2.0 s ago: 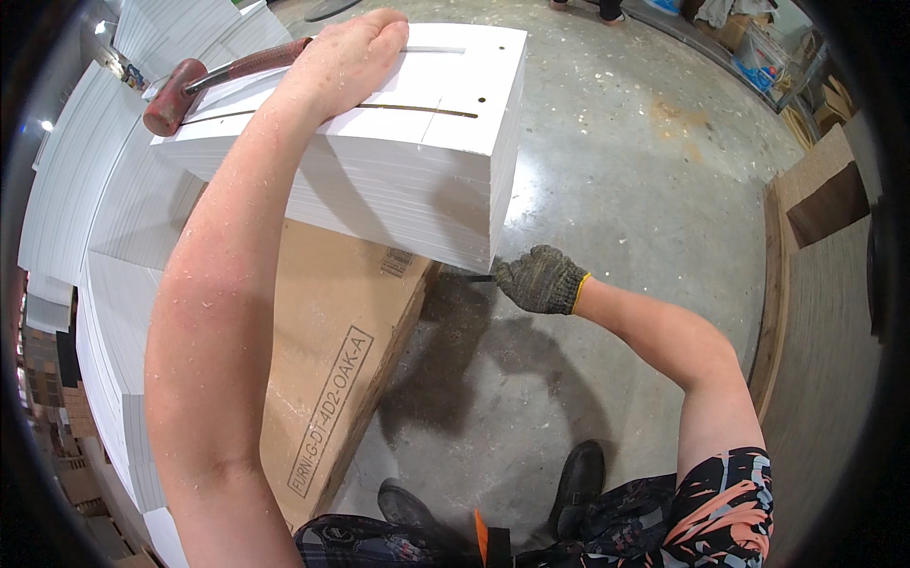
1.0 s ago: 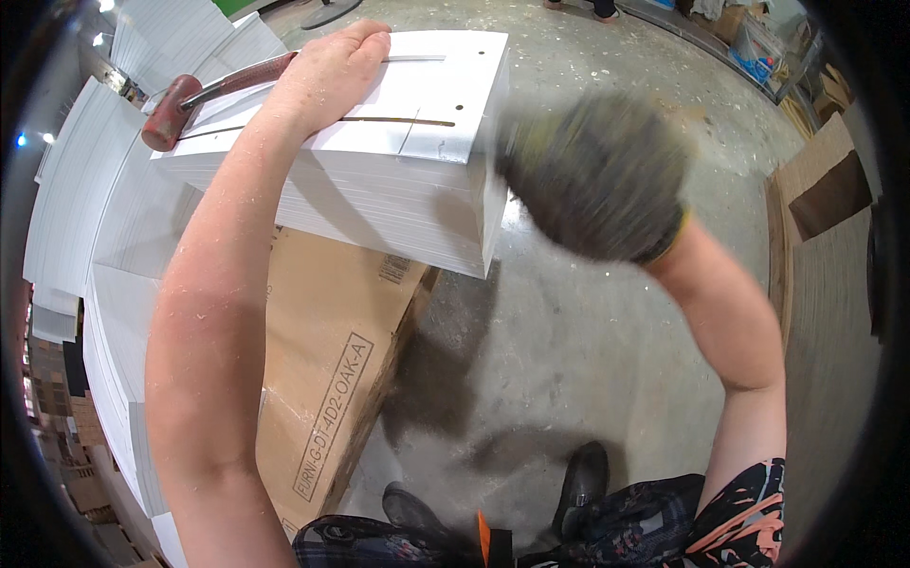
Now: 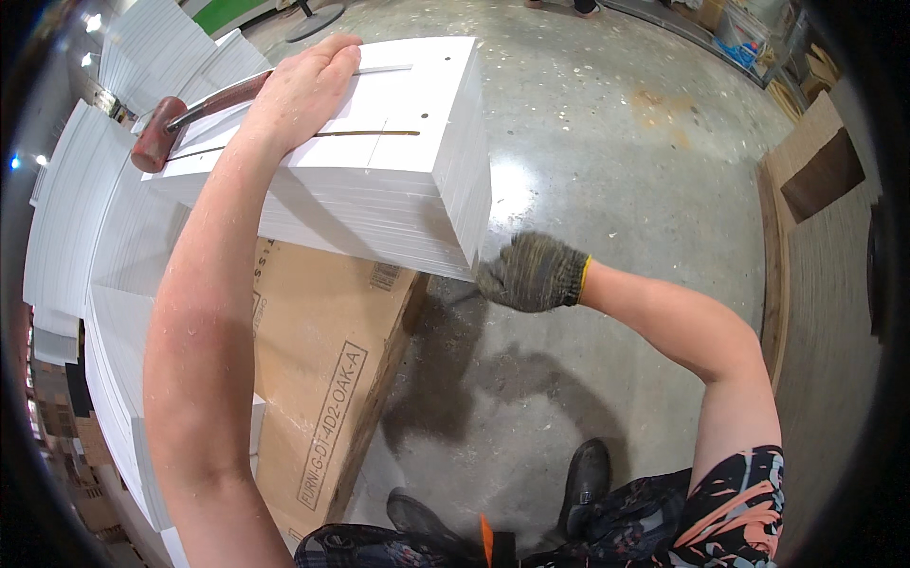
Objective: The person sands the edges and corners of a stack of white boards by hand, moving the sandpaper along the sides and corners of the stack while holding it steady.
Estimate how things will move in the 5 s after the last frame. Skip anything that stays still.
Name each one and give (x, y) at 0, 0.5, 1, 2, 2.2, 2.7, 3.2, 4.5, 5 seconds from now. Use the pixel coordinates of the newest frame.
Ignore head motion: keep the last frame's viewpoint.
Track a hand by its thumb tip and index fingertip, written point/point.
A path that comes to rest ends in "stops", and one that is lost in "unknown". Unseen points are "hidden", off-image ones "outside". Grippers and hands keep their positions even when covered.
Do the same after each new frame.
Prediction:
yellow-handled blade tool: (469, 297) (393, 151) (271, 38) (476, 309) (468, 285) (455, 291) hidden (468, 297) (465, 287)
left hand: (349, 52)/(351, 48) (342, 61)/(343, 56) (333, 64)/(337, 55) (345, 55)/(349, 49) (356, 53)/(354, 47) stops
right hand: (499, 282)/(495, 272) (459, 166)/(434, 134) (426, 114)/(382, 59) (499, 307)/(499, 300) (495, 283)/(498, 274) (498, 276)/(486, 259) (508, 186)/(501, 162) (502, 297)/(501, 288) (539, 136)/(516, 91)

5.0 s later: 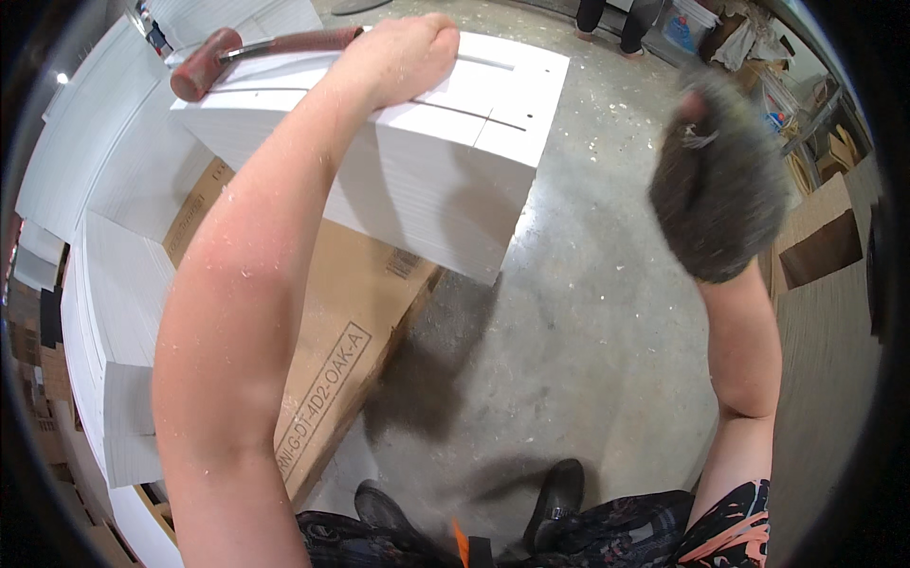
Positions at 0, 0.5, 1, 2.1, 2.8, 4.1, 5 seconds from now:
yellow-handled blade tool: (492, 288) (497, 274) (503, 256) hidden (485, 247) hidden hidden
right hand: (629, 163)/(621, 119) (612, 144)/(601, 99) (549, 246)/(547, 230) (571, 184)/(557, 134) (530, 250)/(523, 225) (567, 158)/(560, 118) (532, 270)/(528, 253)

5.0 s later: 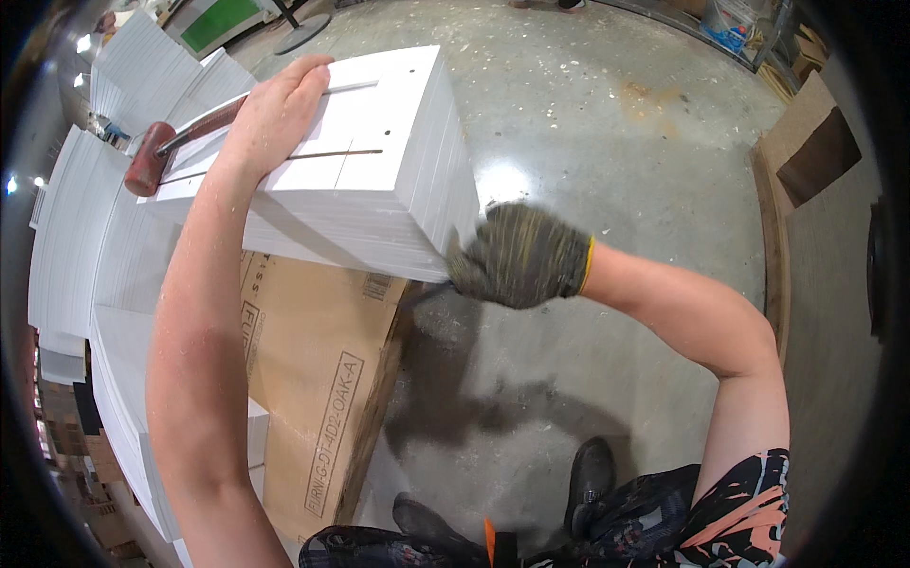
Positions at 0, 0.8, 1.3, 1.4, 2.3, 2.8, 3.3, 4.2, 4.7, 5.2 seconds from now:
yellow-handled blade tool: hidden (385, 256) (405, 256) (402, 244) (372, 97) (461, 304) (463, 304) (465, 304) (291, 229) (377, 243)
right hand: (474, 271)/(463, 257) (462, 252)/(432, 231) (454, 236)/(445, 219) (428, 191)/(397, 158) (453, 170)/(416, 137) (487, 305)/(488, 295) (487, 241)/(451, 210) (484, 300)/(487, 290) (413, 203)/(387, 173) (428, 191)/(427, 176)

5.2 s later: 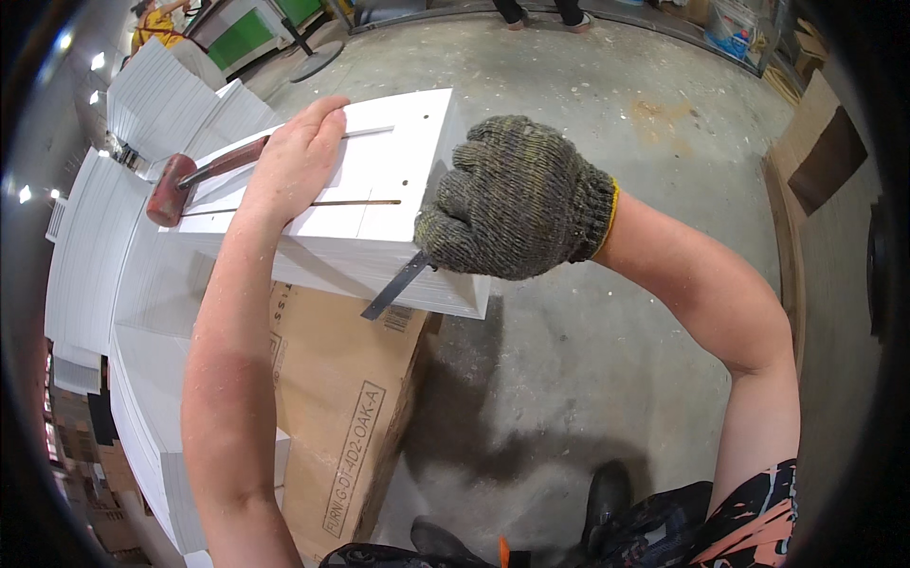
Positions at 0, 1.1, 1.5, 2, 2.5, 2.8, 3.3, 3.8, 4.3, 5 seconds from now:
yellow-handled blade tool: (401, 283) (475, 342) (459, 312) (424, 247) (361, 152) (372, 145) stops
left hand: (337, 114)/(341, 108) (335, 114)/(340, 109) (331, 115)/(336, 108) (335, 113)/(342, 106) (289, 93)/(311, 82) (307, 94)/(327, 88) (319, 104)/(334, 98) (326, 114)/(338, 102) (325, 113)/(335, 105) (285, 227)/(271, 203)
right hand: (449, 233)/(448, 219) (510, 337)/(507, 325) (479, 250)/(450, 214) (485, 220)/(470, 199) (377, 132)/(376, 89) (396, 154)/(375, 109) (472, 334)/(481, 295) (438, 357)/(429, 328) (412, 283)/(460, 218) (583, 332)/(586, 331)

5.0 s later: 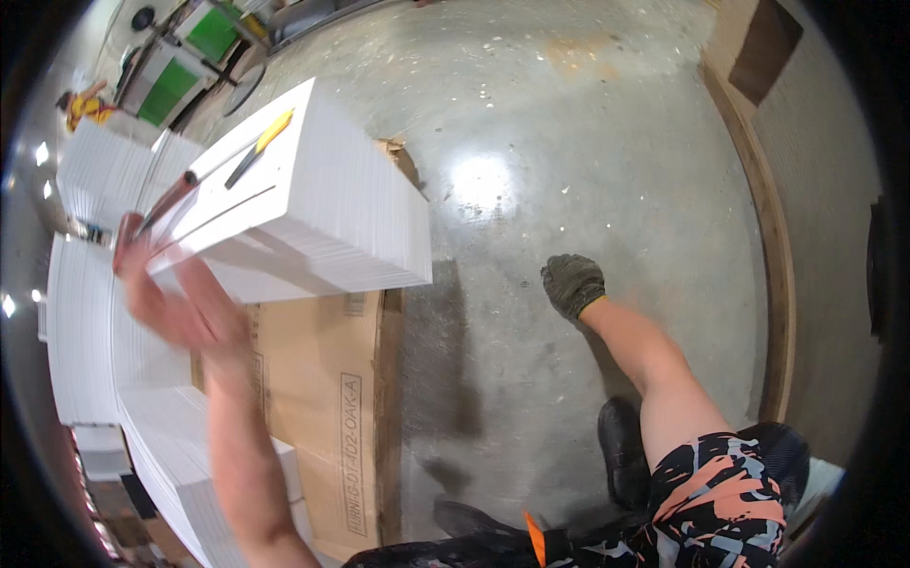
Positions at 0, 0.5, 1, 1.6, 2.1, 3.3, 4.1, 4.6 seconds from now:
left hand: (199, 247)/(182, 230) (410, 278)/(395, 297) (403, 277)/(397, 299) (405, 276)/(400, 299) (405, 275)/(400, 296) (412, 283)/(402, 281) stops

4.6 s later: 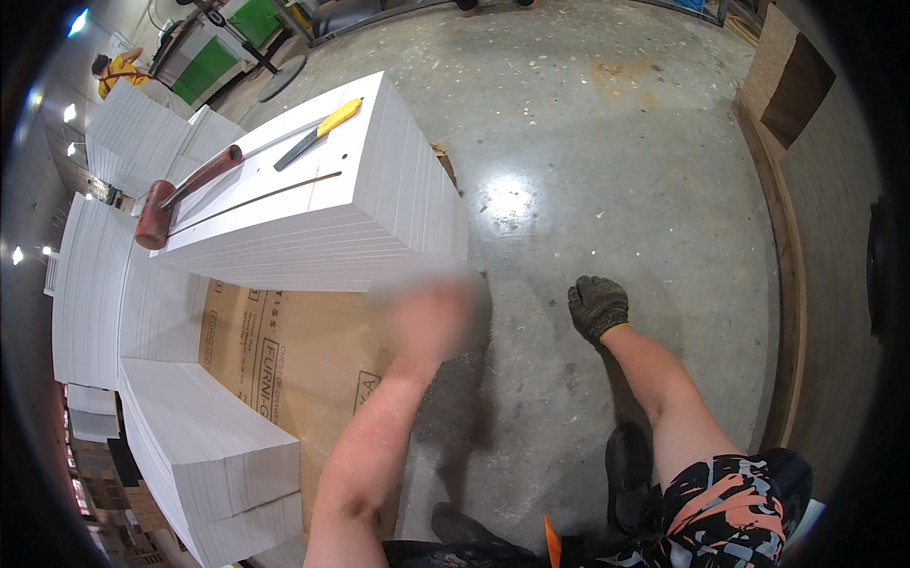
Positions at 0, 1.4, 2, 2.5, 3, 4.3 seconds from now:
yellow-handled blade tool: (317, 133) (317, 133) (317, 133) (305, 145) (286, 110) (475, 293)
left hand: (451, 292)/(437, 288) (516, 366)/(510, 365) (452, 269)/(439, 287) (453, 269)/(439, 285) (415, 289)/(410, 291) (242, 200)/(265, 173)
right hand: (575, 289)/(583, 291) (576, 289)/(584, 291) (571, 276)/(582, 276) (308, 155)/(323, 111) (326, 99)/(324, 93) (501, 285)/(490, 275)

